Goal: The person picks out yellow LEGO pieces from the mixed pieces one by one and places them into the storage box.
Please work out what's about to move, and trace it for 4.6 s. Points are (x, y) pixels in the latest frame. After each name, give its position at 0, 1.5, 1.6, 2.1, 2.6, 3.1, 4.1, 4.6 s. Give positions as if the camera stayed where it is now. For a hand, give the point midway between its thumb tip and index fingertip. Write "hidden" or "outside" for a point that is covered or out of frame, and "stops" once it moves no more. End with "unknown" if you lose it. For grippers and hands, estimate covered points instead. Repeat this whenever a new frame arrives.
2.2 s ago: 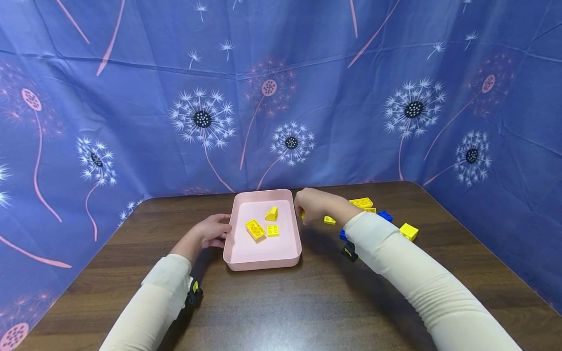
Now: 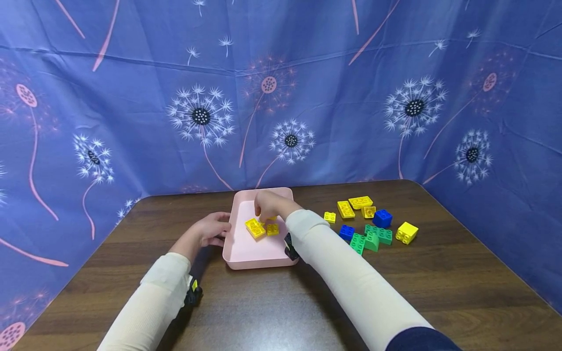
right hand: (264, 222) (292, 206) (297, 206) (318, 214) (329, 220) (337, 224) (336, 224) (332, 222)

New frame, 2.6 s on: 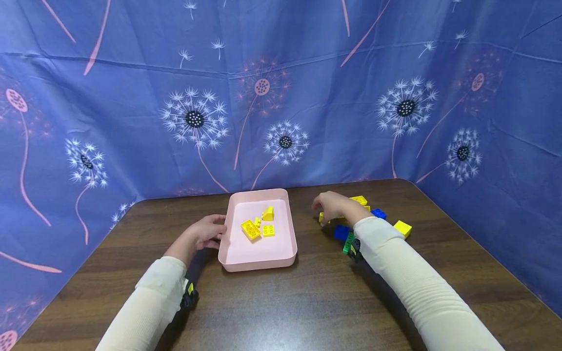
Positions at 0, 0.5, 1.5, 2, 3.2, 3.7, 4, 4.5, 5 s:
small square yellow LEGO brick: (322, 217) (324, 219) (325, 221) (320, 218) (297, 206) (282, 207) (274, 205) (261, 205) (253, 209)
right hand: (323, 220) (332, 224) (331, 224) (327, 222) (303, 207) (289, 209) (280, 210) (265, 210) (256, 213)

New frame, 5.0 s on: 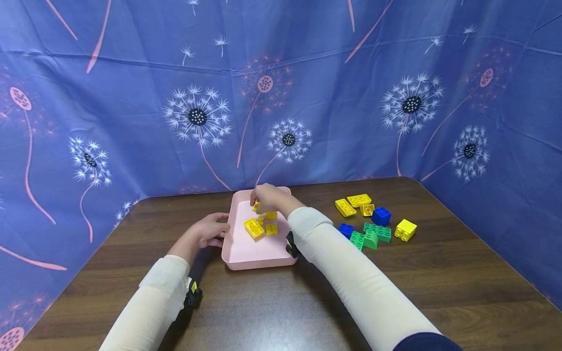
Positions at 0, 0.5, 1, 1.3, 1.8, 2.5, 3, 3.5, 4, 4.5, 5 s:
right hand: (259, 211) (264, 212) (267, 211) (269, 207) (279, 205) (305, 203) (323, 203) (337, 204) (344, 207) stops

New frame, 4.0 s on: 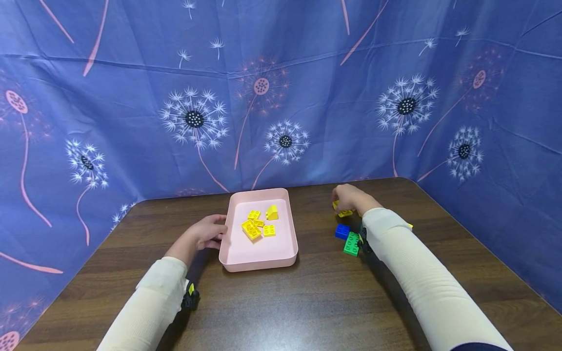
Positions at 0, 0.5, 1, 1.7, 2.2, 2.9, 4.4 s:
long flat yellow LEGO brick: (342, 209) (344, 209) (342, 206) (331, 200) (315, 197) (295, 195) (282, 209)
right hand: (340, 208) (342, 209) (341, 206) (330, 201) (314, 197) (292, 195) (282, 205)

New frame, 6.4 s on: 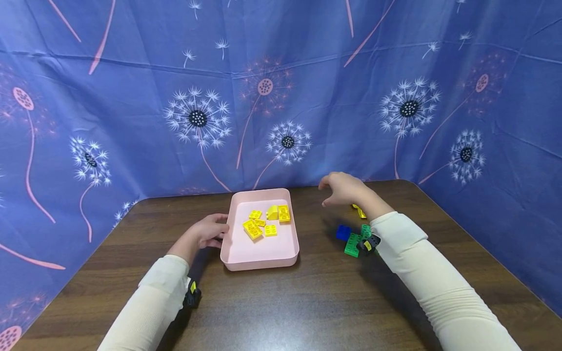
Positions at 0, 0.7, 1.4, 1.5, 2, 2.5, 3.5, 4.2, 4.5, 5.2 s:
tall yellow LEGO block: (404, 232) (404, 232) (404, 232) (404, 232) (401, 233) (401, 233) (395, 226) (374, 229) (363, 227) (325, 220)
right hand: (327, 198) (367, 208) (400, 223) (402, 224) (401, 235) (403, 237) (396, 228) (375, 231) (364, 231) (326, 223)

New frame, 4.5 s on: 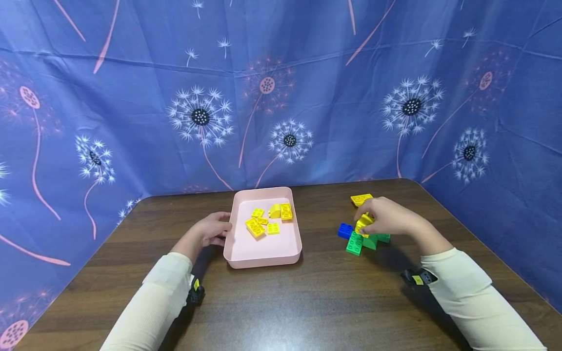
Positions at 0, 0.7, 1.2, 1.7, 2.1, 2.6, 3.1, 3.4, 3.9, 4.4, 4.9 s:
tall yellow LEGO block: (364, 225) (327, 218) (306, 213) (279, 205) (257, 206) (247, 202) (243, 215) stops
right hand: (366, 229) (327, 222) (305, 217) (277, 212) (257, 210) (247, 203) (246, 213) (248, 211) (251, 206) (270, 202) (291, 194)

